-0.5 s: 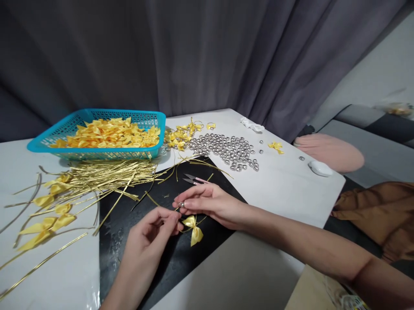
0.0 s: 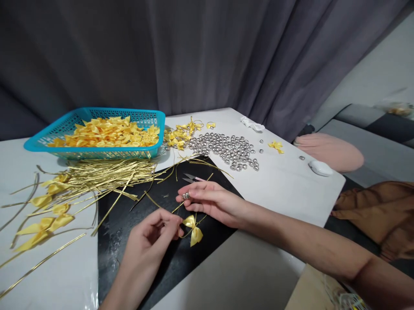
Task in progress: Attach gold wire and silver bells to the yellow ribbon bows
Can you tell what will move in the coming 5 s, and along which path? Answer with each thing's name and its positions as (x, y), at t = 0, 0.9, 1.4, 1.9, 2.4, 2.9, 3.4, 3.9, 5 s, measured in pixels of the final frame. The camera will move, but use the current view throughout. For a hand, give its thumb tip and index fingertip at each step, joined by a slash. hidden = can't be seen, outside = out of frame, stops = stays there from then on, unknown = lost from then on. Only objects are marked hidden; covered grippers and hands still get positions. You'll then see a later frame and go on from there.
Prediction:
yellow ribbon bow: (193, 229) (193, 229) (194, 231) (184, 229) (176, 215) (175, 213) (179, 221) (169, 225) (163, 244)
silver bell: (186, 196) (183, 203) (197, 204) (303, 137) (240, 176) (209, 204) (219, 218) (230, 233) hidden
gold wire: (178, 208) (176, 210) (185, 202) (289, 140) (223, 211) (202, 230) (188, 214) (194, 217) (188, 192)
left hand: (181, 215)/(180, 232) (181, 216)/(180, 232) (186, 219)/(187, 226) (186, 222)/(189, 226) (170, 204)/(178, 194) (168, 204)/(172, 194) (174, 206)/(174, 200) (161, 209)/(166, 195) (176, 217)/(183, 219)
right hand: (187, 193)/(179, 192) (185, 203)/(177, 198) (198, 191)/(198, 196) (365, 72)/(358, 94) (260, 141)/(255, 145) (214, 185)/(213, 180) (195, 134)/(209, 139) (187, 200)/(200, 205) (216, 109)/(222, 125)

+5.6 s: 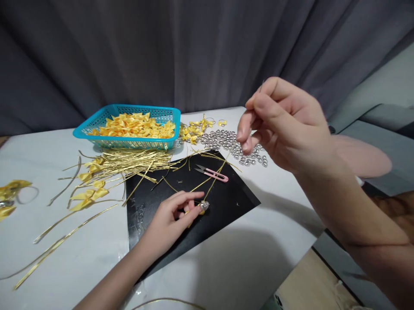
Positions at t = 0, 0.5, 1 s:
yellow ribbon bow: (198, 210) (190, 212) (192, 212)
gold wire: (220, 171) (221, 171) (202, 184)
left hand: (202, 206)/(205, 195) (202, 207)/(206, 211) (199, 197)/(198, 206)
right hand: (250, 98)/(254, 110) (248, 97)/(253, 107) (205, 170)/(210, 175)

